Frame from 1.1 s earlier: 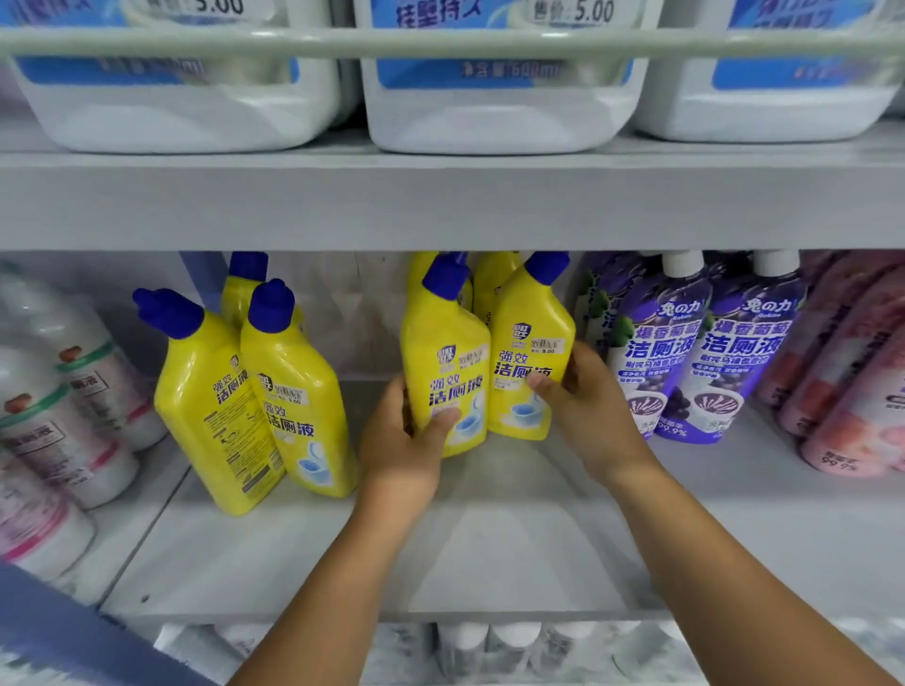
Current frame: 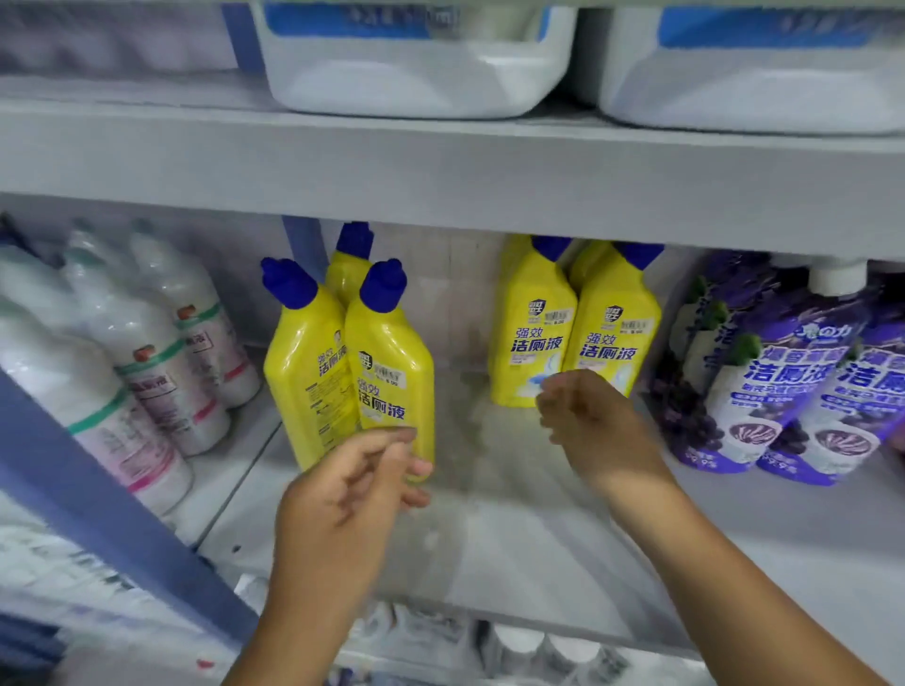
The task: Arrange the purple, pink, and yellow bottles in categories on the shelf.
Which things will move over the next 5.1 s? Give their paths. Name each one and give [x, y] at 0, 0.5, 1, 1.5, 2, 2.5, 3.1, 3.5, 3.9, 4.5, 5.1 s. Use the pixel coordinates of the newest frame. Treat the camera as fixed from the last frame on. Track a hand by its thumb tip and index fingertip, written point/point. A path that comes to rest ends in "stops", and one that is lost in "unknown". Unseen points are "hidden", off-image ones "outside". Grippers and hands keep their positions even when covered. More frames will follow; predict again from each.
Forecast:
yellow bottle with blue cap: [308, 375] [317, 364] [385, 399] [506, 353] [506, 353] [506, 353] [506, 353] [506, 353] [524, 357] [654, 347] [654, 347]
yellow bottle with blue cap: [389, 375] [397, 376] [496, 385] [593, 382] [609, 376] [613, 371] [633, 368] [639, 360] [639, 360] [639, 360] [628, 362]
yellow bottle with blue cap: [348, 280] [348, 280] [348, 280] [348, 280] [369, 359] [489, 400] [491, 399] [460, 403] [456, 402] [504, 404] [556, 381]
left hand: [394, 449]/[405, 437] [349, 426]/[311, 399] [404, 471]/[389, 384] [465, 392]/[422, 373] [387, 393]/[357, 374] [481, 450]/[469, 403] [481, 451]/[454, 412] [437, 458]/[430, 419] [450, 456]/[430, 418] [492, 452]/[467, 416] [528, 434]/[515, 399]
right hand: [533, 396]/[537, 393] [384, 410]/[405, 385] [488, 416]/[498, 387] [586, 417]/[594, 387] [601, 406]/[613, 376] [608, 402]/[618, 372] [627, 392]/[644, 362] [568, 408]/[588, 384] [501, 381]/[518, 349] [641, 389]/[651, 386] [626, 388]/[642, 367]

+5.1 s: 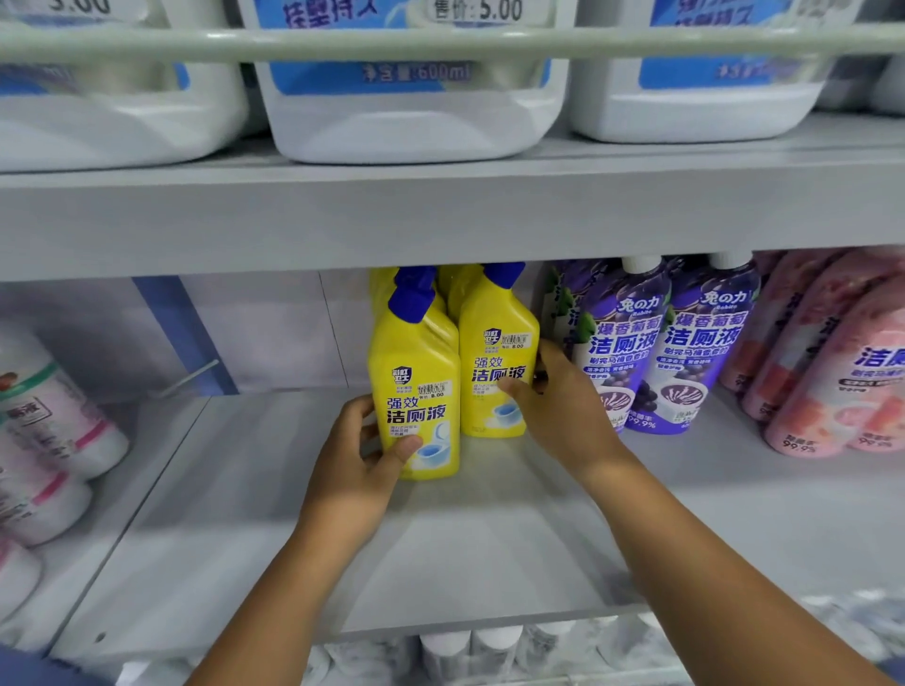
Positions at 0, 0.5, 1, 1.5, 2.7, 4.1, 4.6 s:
purple bottle with white cap: [618, 344] [618, 344] [618, 344] [618, 344] [618, 344] [588, 341] [591, 340]
purple bottle with white cap: [696, 344] [696, 344] [696, 344] [696, 344] [696, 344] [653, 334] [657, 335]
left hand: [417, 441]/[398, 410] [381, 371]/[380, 356] [347, 291]/[390, 307] [352, 294]/[408, 308] [353, 340]/[410, 349] [559, 292]/[581, 297] [564, 301]/[598, 313]
right hand: [502, 380]/[514, 358] [502, 344]/[501, 333] [530, 291]/[489, 307] [524, 291]/[486, 309] [427, 391]/[439, 356] [719, 268]/[646, 292] [711, 278]/[653, 300]

